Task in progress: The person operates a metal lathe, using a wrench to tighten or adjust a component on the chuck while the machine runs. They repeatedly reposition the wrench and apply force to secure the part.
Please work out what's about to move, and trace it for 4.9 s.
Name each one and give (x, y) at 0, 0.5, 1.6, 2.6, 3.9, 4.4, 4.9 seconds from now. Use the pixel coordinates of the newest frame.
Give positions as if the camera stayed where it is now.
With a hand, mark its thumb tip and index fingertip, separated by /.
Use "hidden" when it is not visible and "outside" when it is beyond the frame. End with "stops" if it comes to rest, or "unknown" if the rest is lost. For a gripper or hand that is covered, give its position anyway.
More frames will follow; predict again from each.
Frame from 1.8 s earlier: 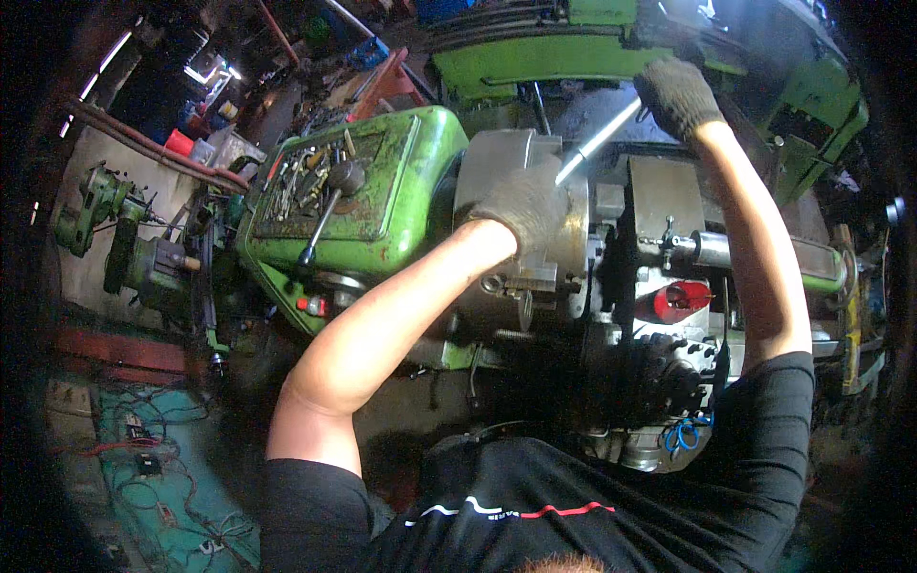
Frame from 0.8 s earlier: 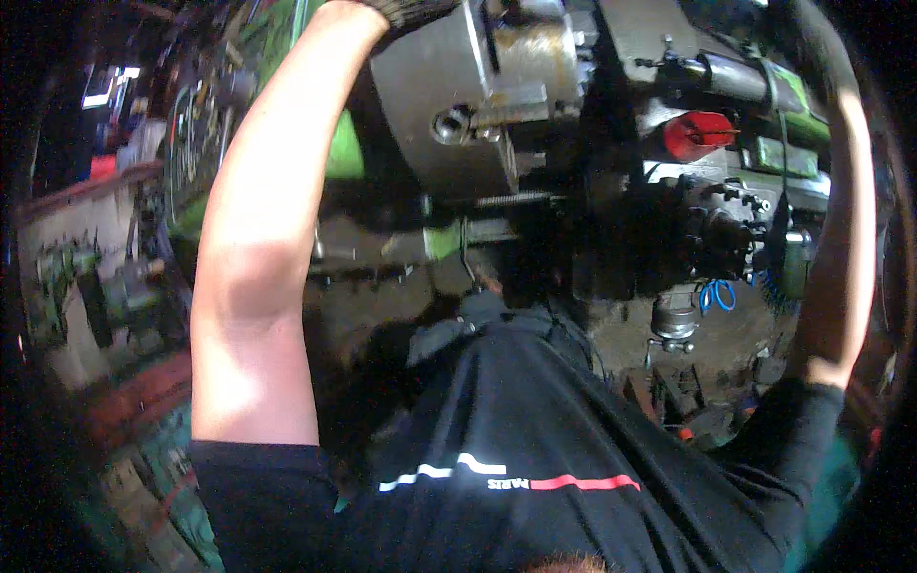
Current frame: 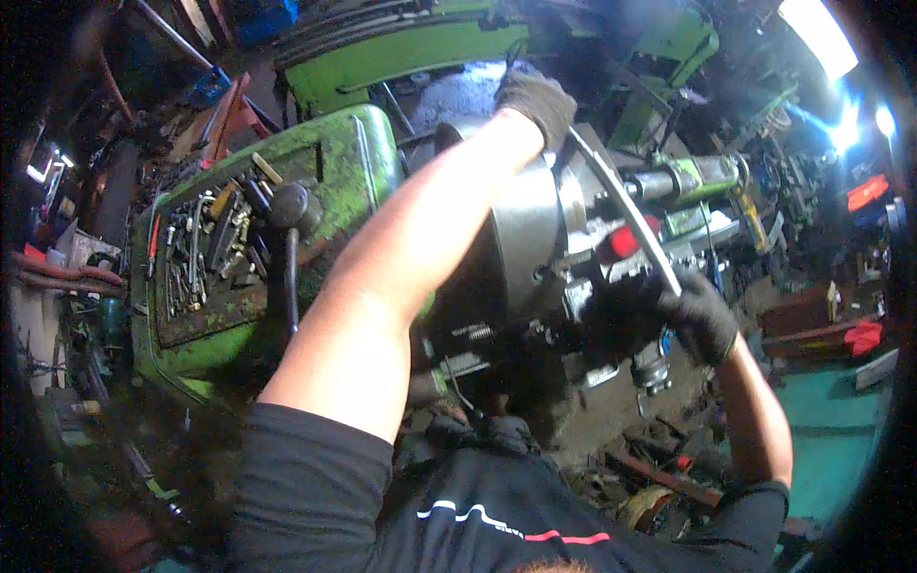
silver steel extension pipe: (640, 232) (514, 245) (575, 112) (636, 195) (611, 271) (641, 161) (562, 95)
T-handle chuck key: (583, 148) (554, 148) (545, 156) (524, 134) (536, 127) (526, 140) (535, 140)
left hand: (550, 121)/(547, 107) (576, 123)/(581, 123) (545, 170)/(528, 156) (512, 122)/(510, 116) (543, 97)/(548, 95) (520, 154)/(512, 129) (549, 144)/(526, 121)
right hand: (656, 303)/(639, 288) (456, 288)/(445, 285) (611, 96)/(605, 93) (679, 252)/(687, 226) (608, 376)/(586, 382) (689, 190)/(679, 181) (619, 77)/(618, 76)

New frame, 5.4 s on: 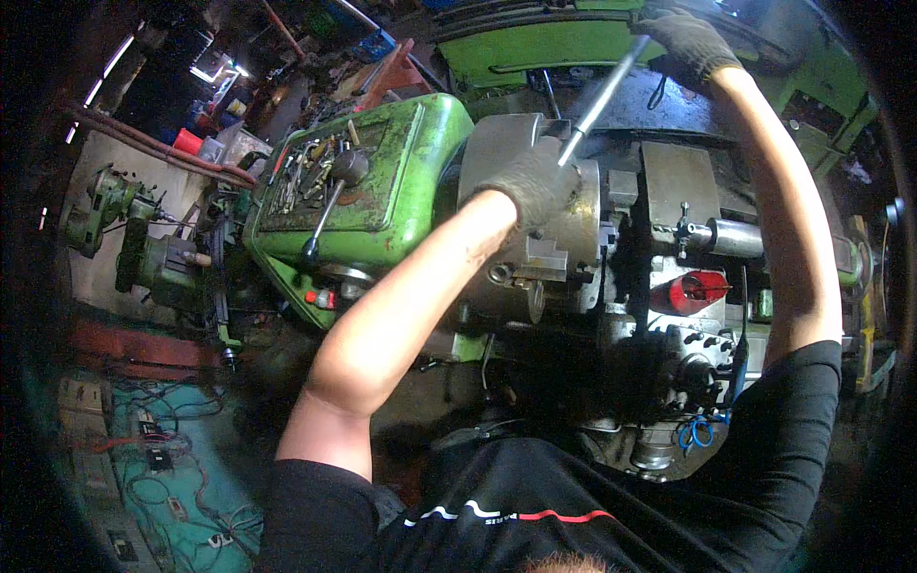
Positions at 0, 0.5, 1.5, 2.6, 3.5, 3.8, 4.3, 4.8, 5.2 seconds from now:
silver steel extension pipe: (613, 83) (662, 107) (646, 269) (577, 273) (642, 105) (603, 97) (657, 125) (702, 153) (720, 257)
T-handle chuck key: (565, 158) (575, 144) (621, 153) (543, 125) (582, 155) (579, 149) (564, 154) (579, 151) (612, 157)
left hand: (574, 178)/(559, 182) (553, 145)/(547, 134) (609, 129)/(612, 122) (527, 112)/(536, 101) (574, 174)/(564, 173) (571, 183)/(558, 178) (532, 155)/(539, 141) (560, 161)/(551, 141) (583, 144)/(590, 141)
right hand: (644, 50)/(650, 34) (710, 96)/(709, 83) (629, 364)/(639, 368) (554, 369)/(559, 350) (673, 68)/(678, 63) (620, 66)/(632, 59) (705, 119)/(715, 104) (750, 170)/(779, 154) (732, 323)/(761, 345)

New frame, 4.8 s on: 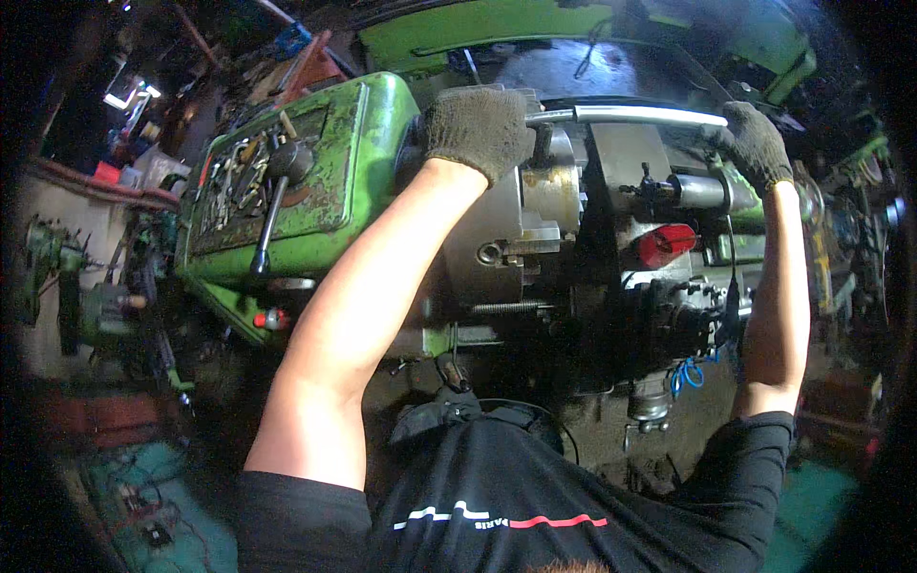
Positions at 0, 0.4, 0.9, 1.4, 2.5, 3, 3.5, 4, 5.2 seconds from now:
silver steel extension pipe: (655, 116) (695, 209) (645, 252) (610, 232) (493, 243) (642, 168) (591, 65) (549, 61) (592, 65)
T-handle chuck key: (545, 123) (579, 126) (582, 118) (569, 116) (566, 105) (534, 109) (539, 105) (548, 101) (547, 112)
left hand: (527, 135)/(513, 116) (548, 116)/(552, 112) (559, 101)/(566, 99) (552, 94)/(545, 91) (563, 75)/(559, 70) (502, 103)/(500, 94) (541, 111)/(527, 108) (558, 130)/(549, 131) (538, 133)/(516, 122)
right hand: (706, 128)/(728, 111) (722, 268)/(747, 282) (632, 351)/(664, 356) (593, 341)/(603, 313) (481, 296)/(456, 288) (690, 236)/(698, 226) (638, 43)/(635, 42) (559, 31)/(550, 29) (612, 58)/(619, 41)

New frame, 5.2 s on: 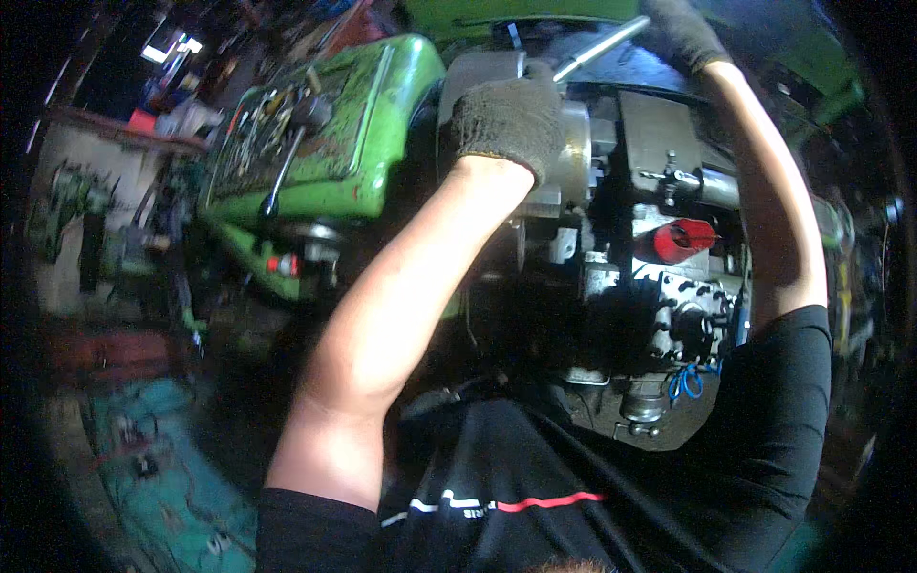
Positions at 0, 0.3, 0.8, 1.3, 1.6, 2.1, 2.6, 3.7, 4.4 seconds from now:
silver steel extension pipe: (615, 39) (620, 41) (587, 28) (623, 67) (654, 70) (675, 202) (673, 117) (644, 69) (664, 151)
T-handle chuck key: (557, 79) (572, 73) (532, 78) (496, 73) (542, 69) (587, 91) (563, 70) (546, 89) (573, 80)
left hand: (546, 99)/(526, 87) (566, 102)/(544, 93) (519, 84)/(499, 85) (477, 72)/(469, 69) (518, 68)/(504, 66) (559, 77)/(560, 76) (541, 62)/(534, 59) (535, 100)/(505, 94) (541, 65)/(546, 64)
right hand: (636, 33)/(644, 17) (638, 49)/(627, 2) (624, 25)/(628, 8) (687, 81)/(702, 68) (711, 92)/(737, 91) (679, 292)/(718, 309) (745, 170)/(759, 164) (702, 77)/(714, 69) (687, 227)/(724, 219)

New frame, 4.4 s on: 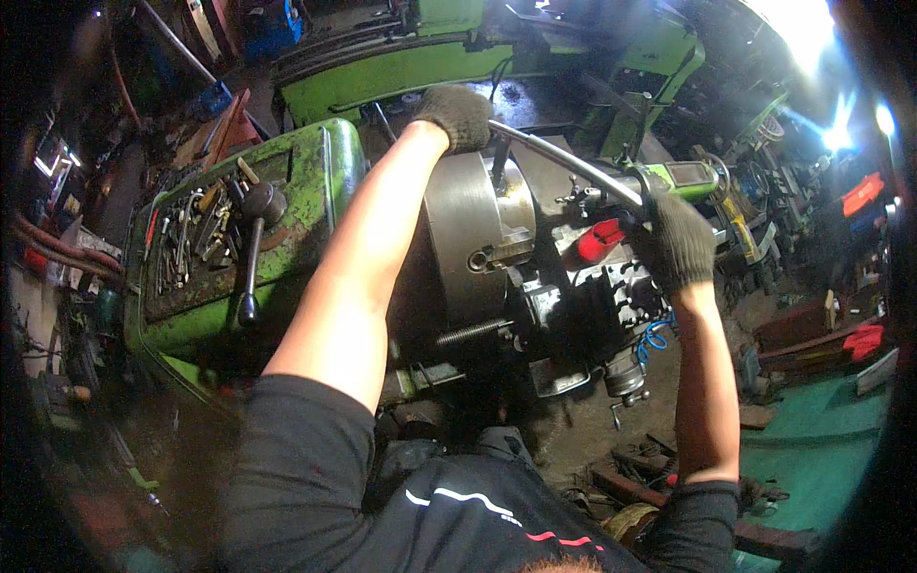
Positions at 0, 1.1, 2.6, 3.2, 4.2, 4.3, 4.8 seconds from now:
silver steel extension pipe: (595, 176) (532, 108) (498, 108) (567, 130) (580, 221) (584, 204) (589, 155)
T-handle chuck key: (503, 138) (481, 134) (486, 158) (480, 133) (514, 138) (506, 134) (498, 130)
left hand: (476, 129)/(477, 127) (469, 144)/(449, 145) (496, 199)/(463, 184) (464, 138)/(447, 134) (504, 126)/(507, 122) (489, 120)/(491, 116) (496, 135)/(468, 118)
right hand: (628, 223)/(649, 208) (573, 104)/(582, 89) (537, 74)/(534, 64) (612, 140)/(631, 130) (618, 302)/(626, 299) (628, 271)/(633, 269) (646, 184)/(655, 165)

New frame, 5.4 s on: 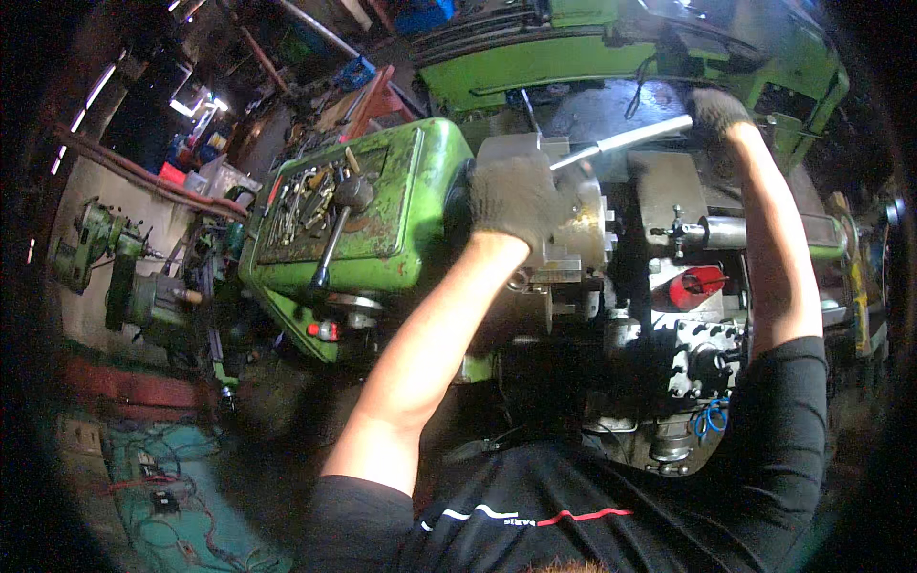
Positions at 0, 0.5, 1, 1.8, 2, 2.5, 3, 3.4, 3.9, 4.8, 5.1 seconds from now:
silver steel extension pipe: (648, 132) (693, 206) (690, 287) (599, 305) (585, 295) (566, 308) (482, 279) (644, 273) (647, 143) (611, 106) (618, 100)
T-handle chuck key: (576, 159) (582, 172) (615, 202) (610, 173) (603, 171) (589, 163) (600, 173) (613, 141) (582, 151) (570, 164) (574, 158)
left hand: (573, 162)/(537, 173) (573, 140)/(551, 146) (589, 141)/(592, 125) (608, 134)/(629, 123) (605, 132)/(623, 122) (614, 162)/(625, 156) (635, 171)/(617, 150) (626, 145)/(572, 126) (588, 143)/(551, 167) (553, 182)/(548, 161) (546, 174)/(544, 164)
right hand: (691, 115)/(697, 111) (720, 246)/(756, 248) (697, 354)/(709, 361) (569, 383)/(576, 374) (566, 367)/(560, 368) (531, 355)/(534, 342) (462, 274)/(451, 281) (632, 343)/(637, 306) (688, 136)/(688, 131) (642, 81)/(625, 53) (642, 75)/(636, 58)

